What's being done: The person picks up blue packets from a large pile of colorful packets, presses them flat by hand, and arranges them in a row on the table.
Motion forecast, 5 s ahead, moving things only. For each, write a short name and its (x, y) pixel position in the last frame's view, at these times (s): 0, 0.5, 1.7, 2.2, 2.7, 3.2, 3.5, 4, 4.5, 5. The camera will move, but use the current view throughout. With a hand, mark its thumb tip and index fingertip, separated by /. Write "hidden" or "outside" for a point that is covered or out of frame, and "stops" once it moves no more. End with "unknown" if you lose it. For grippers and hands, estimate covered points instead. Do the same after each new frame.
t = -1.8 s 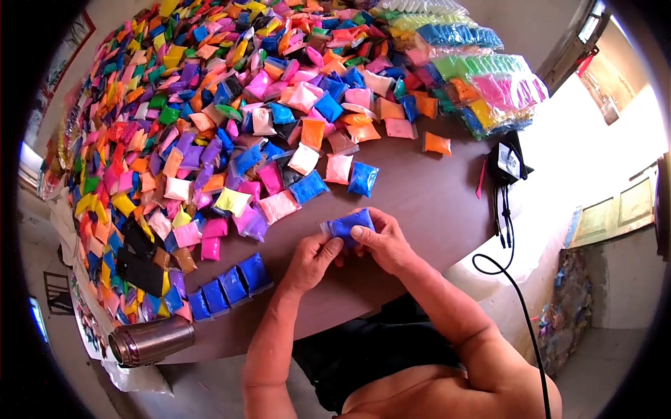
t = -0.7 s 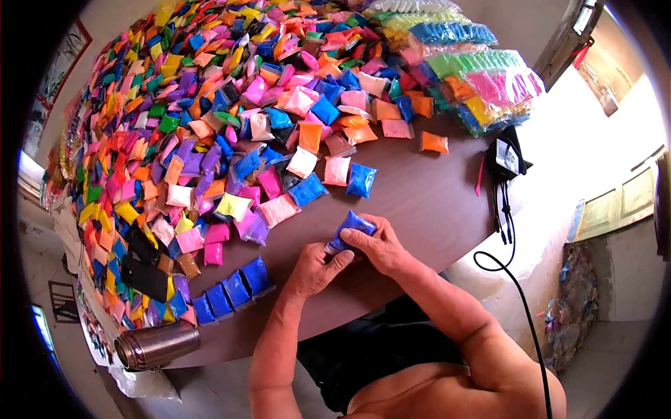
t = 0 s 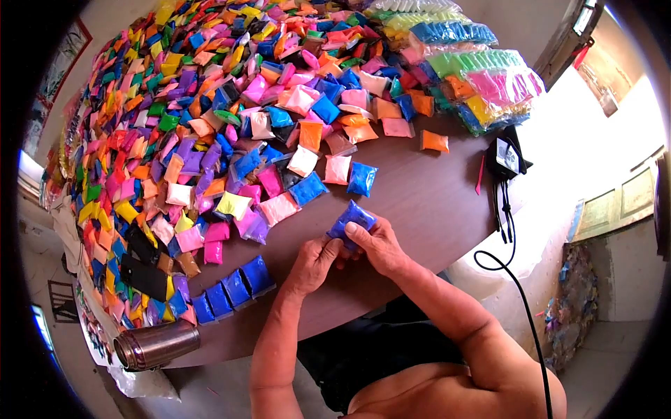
dark blue packet: (352, 224) (353, 227) (354, 226) (313, 204) (276, 248) (283, 256) (283, 262) (277, 267) stops
left hand: (342, 238)/(348, 252) (343, 243)/(346, 254) (345, 243)/(345, 257) (347, 250)/(343, 261) (345, 251)/(351, 251) (348, 253)/(351, 252) (348, 254)/(353, 237) (352, 268)/(358, 247) (353, 271)/(360, 250) (363, 268)/(369, 253)
right hand: (347, 224)/(343, 233) (355, 219)/(345, 231) (357, 218)/(349, 216) (310, 201)/(312, 191) (274, 249)/(269, 233) (281, 255)/(280, 234) (277, 262)/(274, 242) (271, 259)/(269, 243) (274, 254)/(273, 243) (276, 231)/(271, 209)

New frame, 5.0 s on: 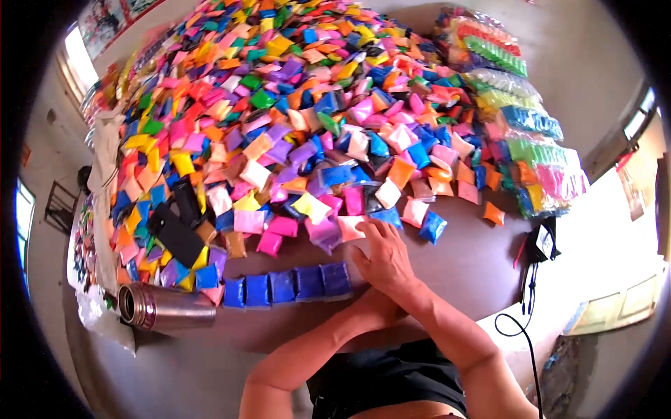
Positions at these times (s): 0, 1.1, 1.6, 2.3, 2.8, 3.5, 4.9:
dark blue packet: (440, 141) (440, 141) (428, 152) (441, 176) (422, 269) (431, 271) (437, 279)
pale pink packet: (399, 137) (368, 160) stops
left hand: (412, 303)/(420, 292) (414, 295)/(408, 293) (419, 292)/(411, 290) (420, 289)/(413, 287) (417, 282)/(413, 279) (420, 287)/(410, 282) (425, 289)/(411, 284)
right hand: (357, 247)/(361, 226) (379, 148)/(379, 140) (427, 151)/(430, 142) (448, 185)/(441, 177) (426, 285)/(428, 279) (423, 272)/(419, 272) (431, 273)/(425, 269)

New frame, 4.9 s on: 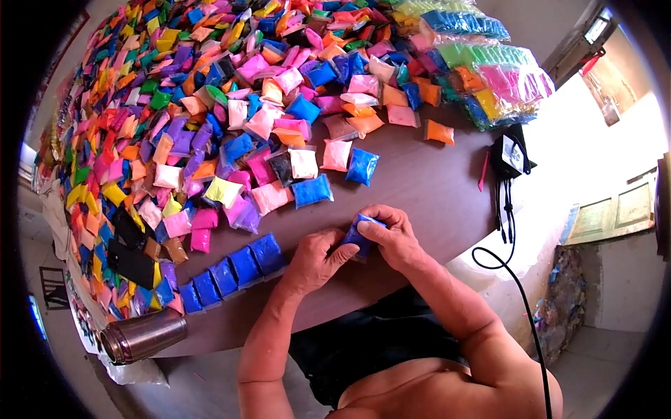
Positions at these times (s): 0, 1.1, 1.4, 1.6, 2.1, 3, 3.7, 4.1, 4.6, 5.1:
right hand: (362, 225)/(356, 221) (355, 237)/(353, 228) (355, 238)/(354, 227) (354, 241)/(355, 234) (358, 223)/(352, 233) (361, 221)/(355, 232) (361, 238)/(344, 216) (345, 243)/(353, 225) (353, 233)/(350, 229) (354, 230)/(350, 232)

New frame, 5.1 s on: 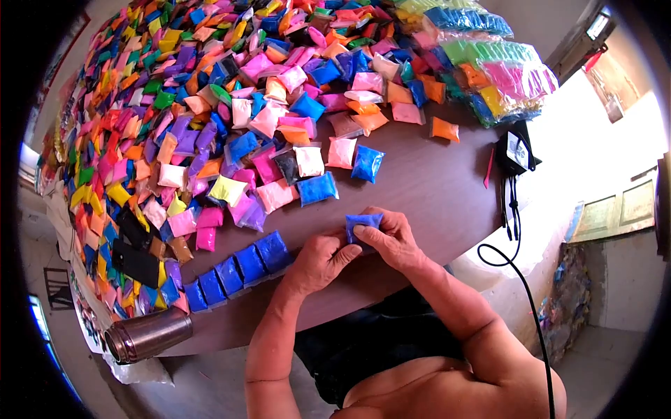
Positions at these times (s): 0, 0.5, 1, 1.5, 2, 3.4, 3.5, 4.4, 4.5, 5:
dark blue packet: (363, 228) (363, 229) (364, 228) (364, 227) (365, 224) (293, 240) (294, 240) (299, 234) stops
pale peach packet: (385, 67) (385, 67) (385, 67) (385, 67) (385, 67) (385, 67) (385, 67) (381, 68) (375, 76) (383, 108)
left hand: (361, 248)/(358, 239) (360, 247)/(350, 247) (362, 247)/(351, 247) (362, 246)/(354, 241) (360, 245)/(353, 242) (369, 269)/(368, 248) (371, 267)/(369, 246) (377, 257)/(367, 260) (379, 257)/(368, 261) (401, 247)/(386, 254)
right hand: (360, 228)/(356, 229) (362, 222)/(354, 224) (364, 221)/(361, 222) (356, 225)/(355, 226) (359, 230)/(355, 228) (296, 239)/(297, 230) (296, 238)/(299, 229) (383, 71)/(390, 62) (382, 79)/(384, 70) (402, 116)/(398, 102)

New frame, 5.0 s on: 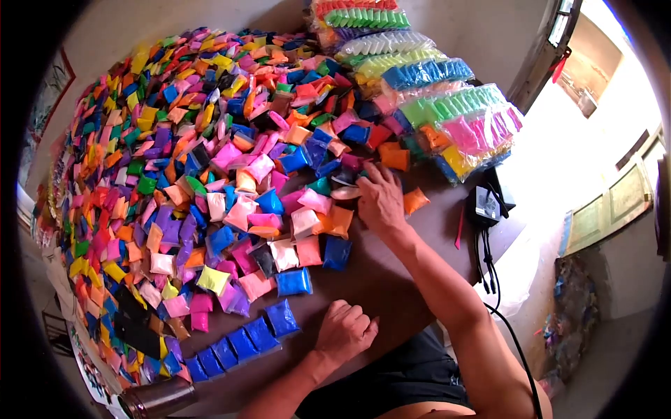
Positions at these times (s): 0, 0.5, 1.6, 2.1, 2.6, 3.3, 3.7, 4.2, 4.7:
dark blue packet: (316, 153) (316, 153) (367, 244) (367, 305) (360, 324) (363, 314) stops
pale peach packet: (346, 193) (368, 200) stops
left hand: (375, 322)/(361, 330) (373, 322)/(361, 328) (362, 314)/(354, 324) (367, 316)/(358, 313) (362, 310)/(356, 312) (368, 315)/(357, 313) (365, 316)/(356, 311) (372, 322)/(359, 312) (372, 319)/(361, 312)
right hand: (365, 197)/(359, 185) (351, 131)/(352, 132) (377, 240)/(375, 234) (384, 298)/(372, 299) (379, 312)/(368, 313) (395, 297)/(381, 307) (390, 305)/(382, 316) (385, 316)/(382, 316) (382, 321)/(382, 317)

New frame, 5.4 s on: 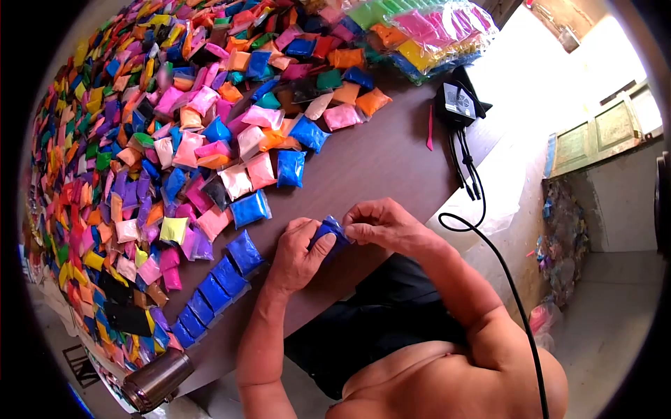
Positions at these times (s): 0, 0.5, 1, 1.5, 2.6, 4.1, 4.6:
tiny blue scrap: hidden hidden hidden hidden (333, 223) (348, 203) hidden
right hand: (348, 229)/(345, 232) (346, 227)/(342, 230) (344, 225)/(341, 231) (340, 229)/(334, 226) (338, 224)/(323, 224) (357, 200)/(352, 207) (435, 258)/(434, 252)

